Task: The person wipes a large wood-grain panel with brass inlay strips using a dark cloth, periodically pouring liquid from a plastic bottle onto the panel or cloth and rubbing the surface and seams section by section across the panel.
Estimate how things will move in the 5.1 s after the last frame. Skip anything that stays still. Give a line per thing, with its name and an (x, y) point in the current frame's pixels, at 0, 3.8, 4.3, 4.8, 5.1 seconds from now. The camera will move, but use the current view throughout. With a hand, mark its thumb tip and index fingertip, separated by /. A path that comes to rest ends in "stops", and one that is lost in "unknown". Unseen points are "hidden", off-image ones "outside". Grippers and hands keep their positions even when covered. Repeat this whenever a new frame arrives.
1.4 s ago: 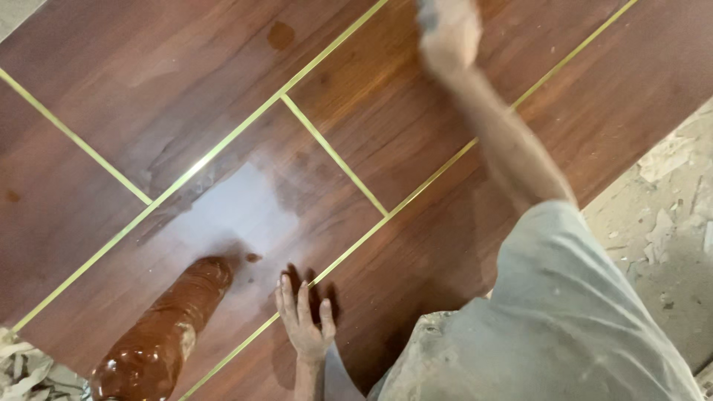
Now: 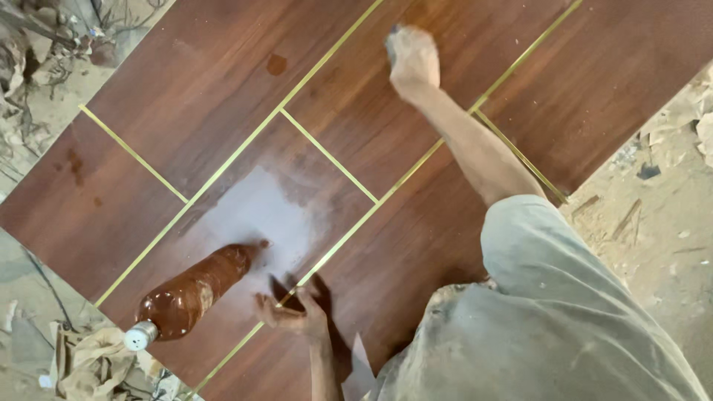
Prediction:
dark cloth: (393, 42) (553, 195) (558, 225) (539, 211) (527, 208)
left hand: (300, 289)/(261, 298) (513, 185)/(502, 155) (517, 194)/(512, 154) unknown
right hand: (396, 50)/(394, 48) (556, 210)/(550, 203) (560, 227)/(550, 222) (538, 215)/(533, 207) (543, 222)/(533, 212)

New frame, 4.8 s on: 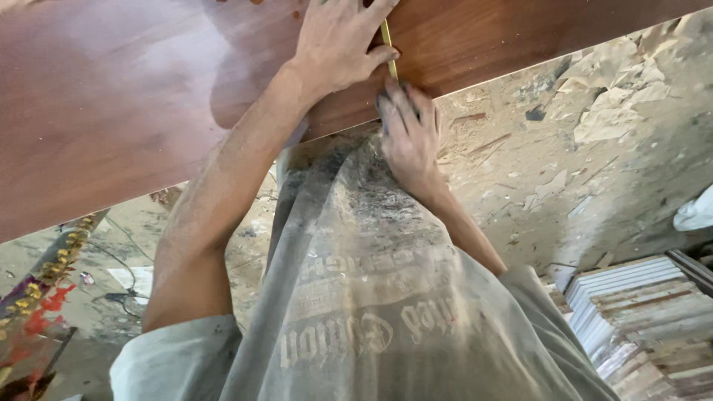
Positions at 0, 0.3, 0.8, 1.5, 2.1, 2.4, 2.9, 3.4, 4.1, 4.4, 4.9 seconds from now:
dark cloth: (392, 98) (388, 87) outside outside outside outside outside outside outside outside outside
right hand: (389, 102)/(389, 89) (394, 113)/(390, 96) outside outside outside outside outside outside outside outside outside

